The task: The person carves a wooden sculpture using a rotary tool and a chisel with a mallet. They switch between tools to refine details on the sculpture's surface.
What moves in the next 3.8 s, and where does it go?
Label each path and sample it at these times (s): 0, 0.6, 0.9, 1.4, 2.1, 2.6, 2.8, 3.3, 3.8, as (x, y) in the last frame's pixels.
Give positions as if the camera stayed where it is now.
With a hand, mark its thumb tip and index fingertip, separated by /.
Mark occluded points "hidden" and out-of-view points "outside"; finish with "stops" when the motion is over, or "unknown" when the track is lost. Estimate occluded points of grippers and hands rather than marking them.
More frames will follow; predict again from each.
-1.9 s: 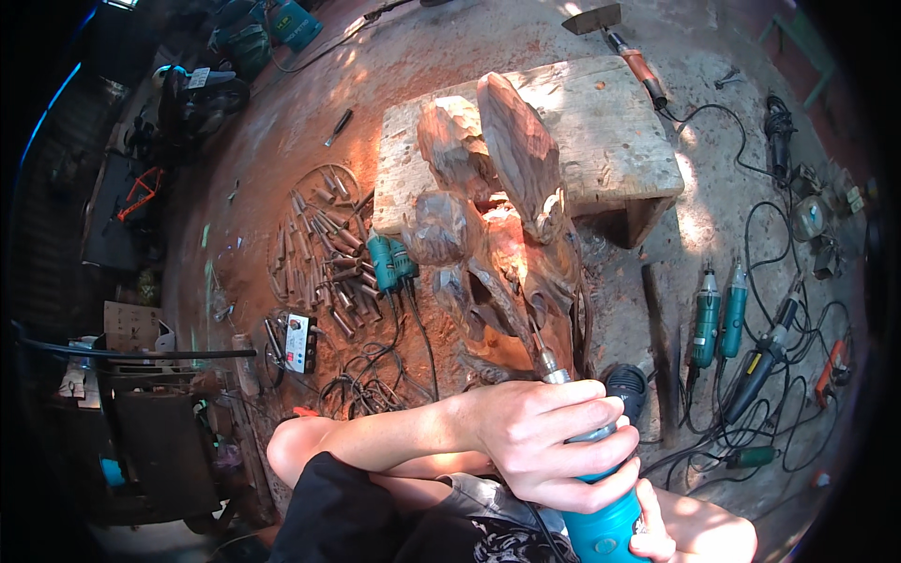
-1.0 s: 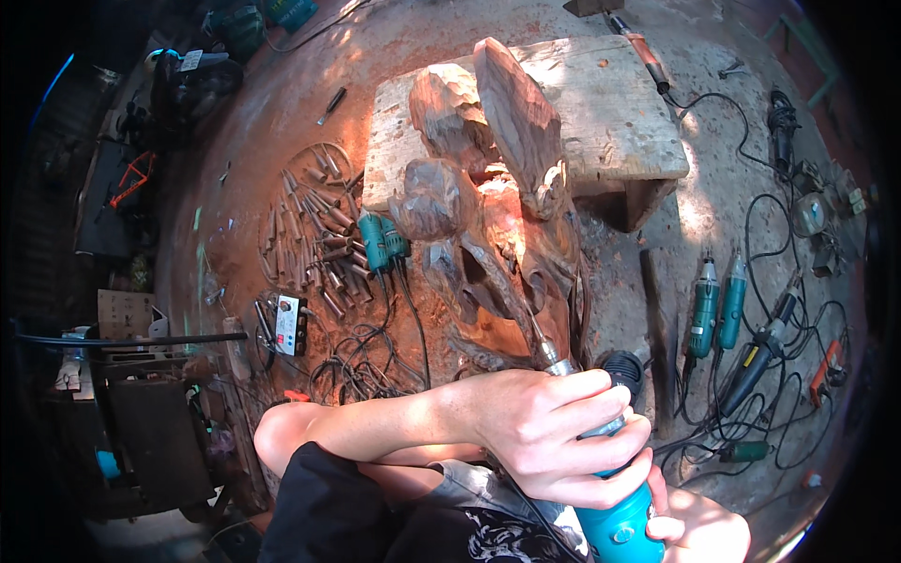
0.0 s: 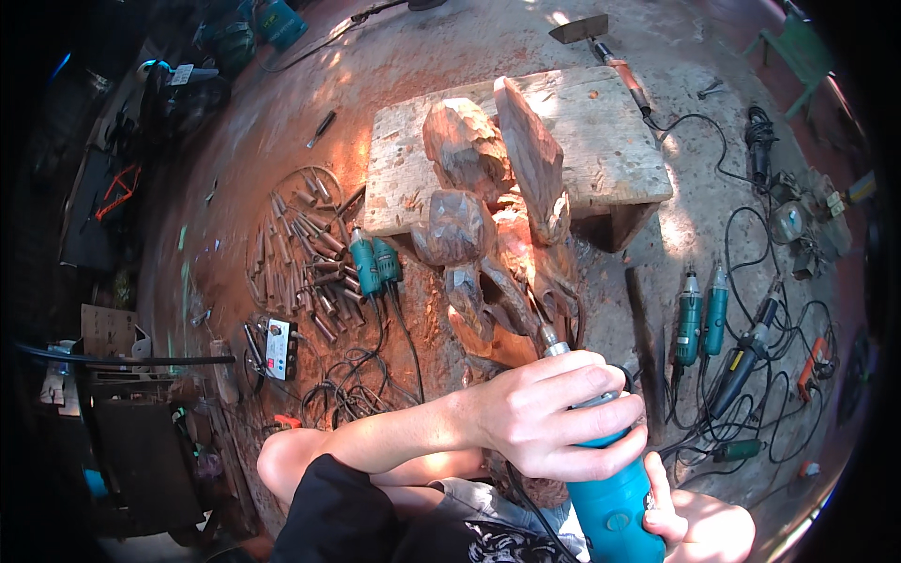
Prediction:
teal rotary tool: (600, 453) (590, 490) (484, 517) (497, 533) (557, 520) (552, 492) (553, 484) (559, 489) (578, 472)
left hand: (613, 432)/(638, 429) (591, 499)/(610, 491) (499, 524)/(510, 519) (518, 530)/(521, 536) (586, 507)/(587, 521) (591, 481)/(592, 483) (596, 469)/(597, 481) (589, 472)/(601, 474) (605, 459)/(618, 454)
right hand: (647, 504)/(684, 455) (640, 529)/(691, 482) (538, 521)/(582, 496) (573, 396)/(607, 360) (605, 461)/(637, 429) outside outside (505, 554)/(519, 529) (597, 553)/(565, 516)

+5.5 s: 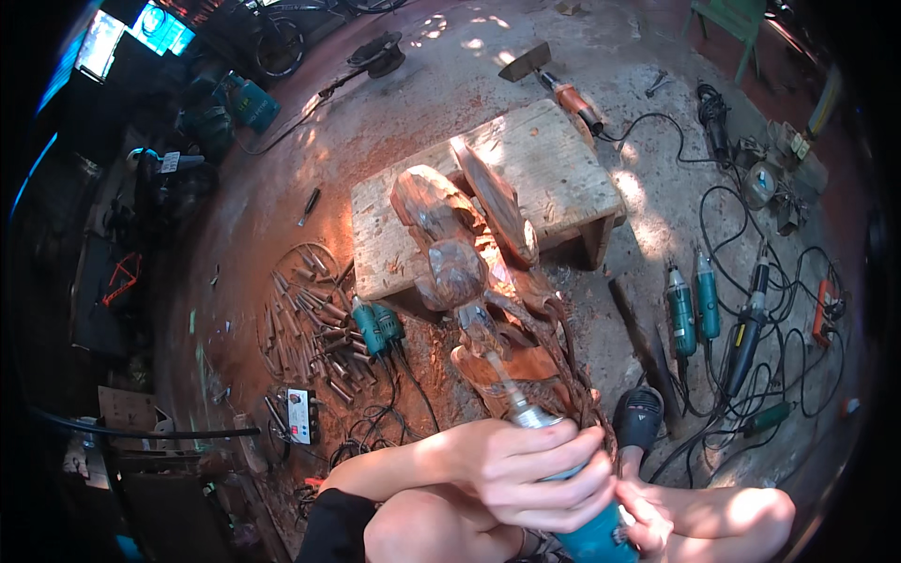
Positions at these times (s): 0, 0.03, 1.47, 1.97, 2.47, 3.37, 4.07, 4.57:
teal rotary tool: (574, 493) (562, 499) (386, 312) (442, 297) (402, 306) stops
wooden club mallet: (643, 345) (643, 345) hidden hidden hidden (675, 360) hidden hidden
left hand: (584, 473)/(600, 469) (568, 472)/(585, 469) (368, 297)/(372, 292) (433, 283)/(440, 273) (408, 335)/(393, 321) (502, 402)/(507, 374) (365, 366)/(349, 358) (364, 368)/(354, 360)
right hand: (673, 505)/(679, 467) (671, 504)/(678, 467) (649, 440)/(647, 414) (659, 441)/(662, 412) (817, 384)/(820, 355) (674, 378)/(680, 354) (673, 410)/(680, 388) (681, 409)/(688, 386)

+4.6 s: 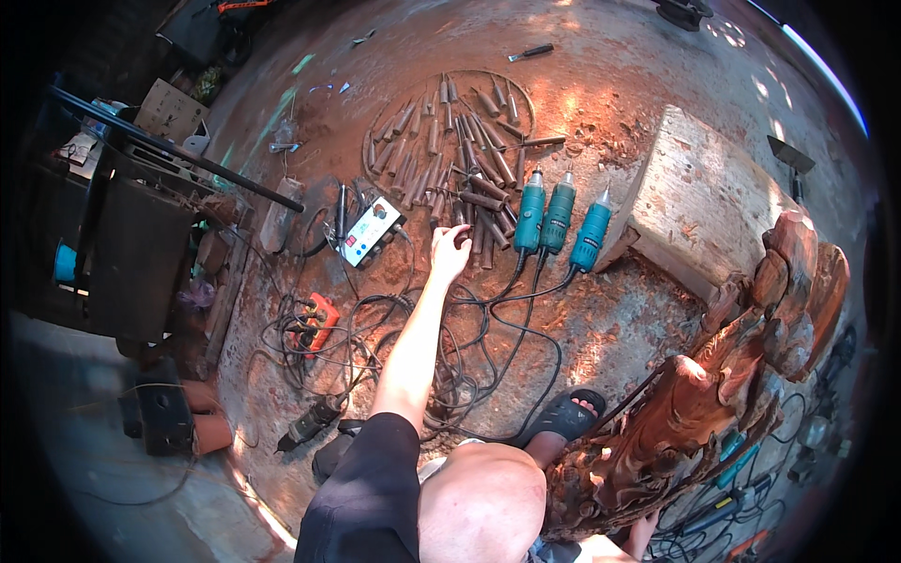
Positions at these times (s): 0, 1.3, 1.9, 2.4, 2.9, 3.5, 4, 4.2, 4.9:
wooden club mallet: hidden hidden hidden (647, 499) (681, 526) (688, 562) outside outside outside
wood-handled chisel: hidden hidden (467, 255) (418, 228) (505, 313) (682, 493) (684, 495) (682, 494) (684, 484)
left hand: (468, 240)/(465, 225) (486, 247)/(482, 234) (482, 242)/(466, 250) (412, 220)/(404, 229) outside (657, 551)/(669, 544) (656, 551)/(668, 545) (653, 546)/(667, 543) (650, 536)/(664, 532)
right hand: (641, 505)/(656, 493) (638, 509)/(651, 496) (638, 504)/(652, 492) (635, 501)/(649, 497) (631, 529)/(654, 521) (652, 552)/(683, 542) (667, 558)/(695, 562) (671, 562)/outside outside

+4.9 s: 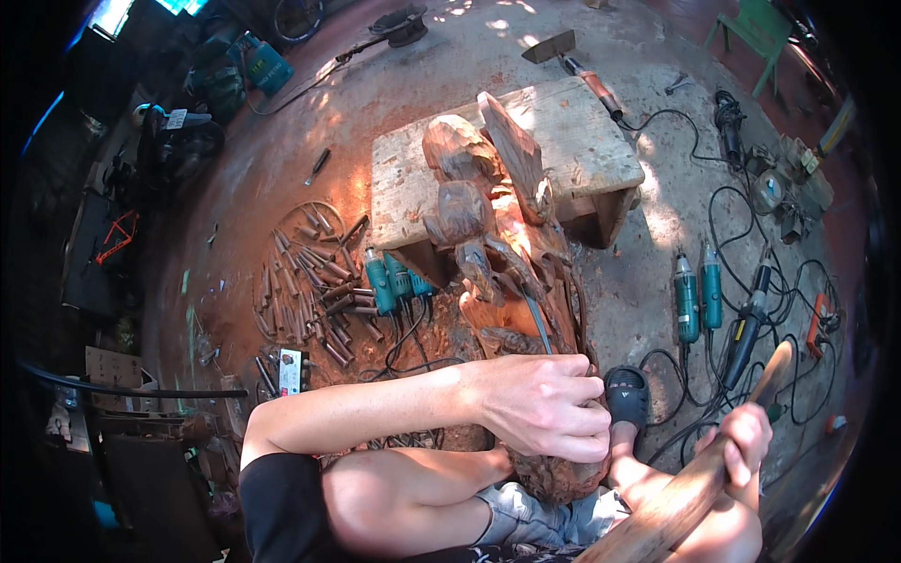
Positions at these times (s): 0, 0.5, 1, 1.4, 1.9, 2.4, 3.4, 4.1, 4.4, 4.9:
wooden club mallet: (690, 493) (684, 505) (663, 456) (661, 484) (651, 445) (732, 398) (715, 415) (686, 458) (706, 470) (702, 462)
wood-handled chisel: (559, 380) (572, 378) (556, 379) (524, 378) (524, 372) (579, 383) (581, 379) (572, 377) (573, 378) (562, 374)
left hand: (579, 442)/(581, 431) (584, 453)/(587, 437) (575, 430)/(574, 419) (560, 427)/(545, 414) (558, 419)/(543, 407) (617, 440)/(623, 428) (626, 437)/(626, 416) (614, 434)/(606, 424) (610, 438)/(607, 427) (600, 436)/(597, 422)
right hand: (689, 434)/(726, 422) (667, 462)/(708, 449) (675, 447)/(724, 434) (689, 404)/(706, 410) (687, 405)/(704, 400) (691, 429)/(716, 405) (668, 445)/(707, 408) (666, 425)/(709, 397) (671, 427)/(712, 402) (681, 425)/(710, 411)

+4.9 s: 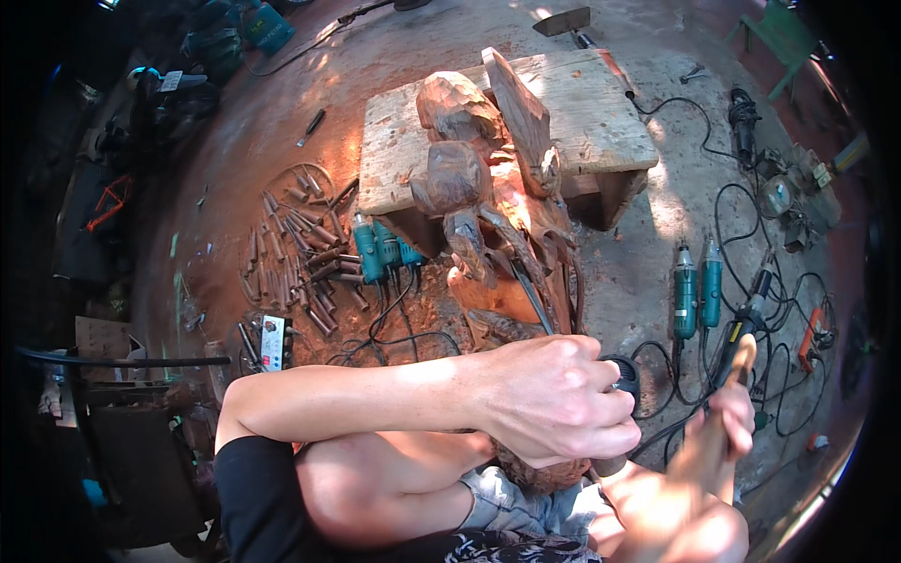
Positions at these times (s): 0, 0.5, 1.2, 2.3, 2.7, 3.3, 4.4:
wooden club mallet: (693, 472) (691, 487) (698, 506) (697, 502) (665, 493) (670, 438) (712, 431)
wood-handled chisel: (565, 366) (577, 381) (591, 372) (578, 371) (570, 372) (560, 351) (569, 361)
left hand: (598, 438)/(597, 423) (605, 454)/(598, 443) (612, 457)/(617, 434) (609, 439)/(593, 431) (587, 436)/(584, 419) (578, 417)/(579, 402) (616, 432)/(652, 410)
right hand: (676, 429)/(708, 421) (672, 440)/(706, 431) (683, 434)/(716, 426) (677, 424)/(710, 417) (685, 427)/(718, 422) (696, 418)/(725, 411) (680, 411)/(719, 389)

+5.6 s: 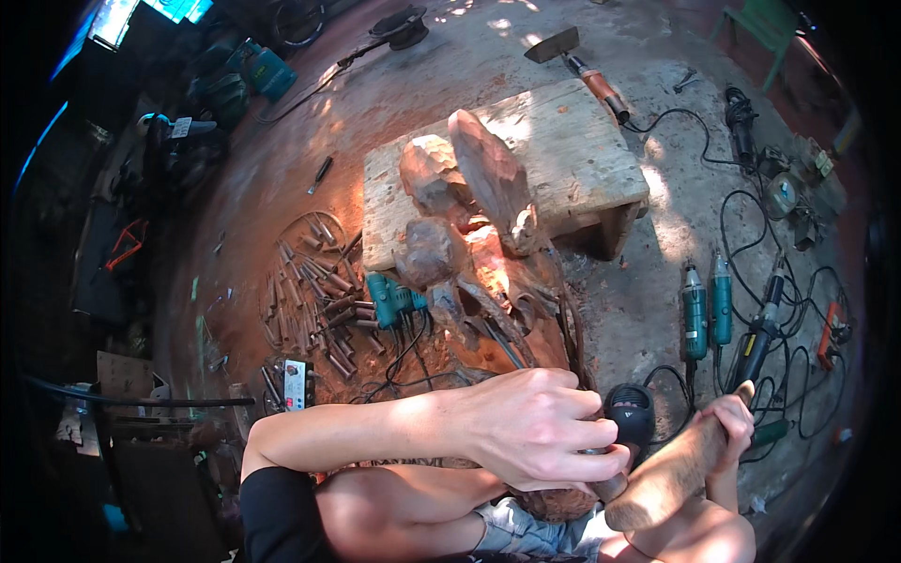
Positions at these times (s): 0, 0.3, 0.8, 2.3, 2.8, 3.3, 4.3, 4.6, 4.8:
wooden club mallet: (676, 469) (703, 486) (713, 477) (715, 485) (679, 456) (678, 462) (691, 477) (705, 489) (698, 496)
wood-handled chisel: (552, 405) (550, 392) (559, 394) (581, 402) (561, 401) (558, 392) (568, 396) (584, 385) (591, 393)
left hand: (587, 471)/(615, 450) (593, 457)/(622, 433) (604, 460)/(634, 421) (625, 473)/(619, 453) (597, 470)/(605, 452) (587, 466)/(594, 447) (604, 473)/(602, 451) (609, 466)/(611, 438) (612, 481)/(619, 447)
right hand: (682, 435)/(711, 424) (695, 431)/(727, 424) (677, 422)/(713, 408) (691, 424)/(716, 418) (691, 413)/(713, 410) (687, 423)/(720, 414) (648, 449)/(700, 417) (639, 446)/(687, 408) (653, 445)/(699, 404)

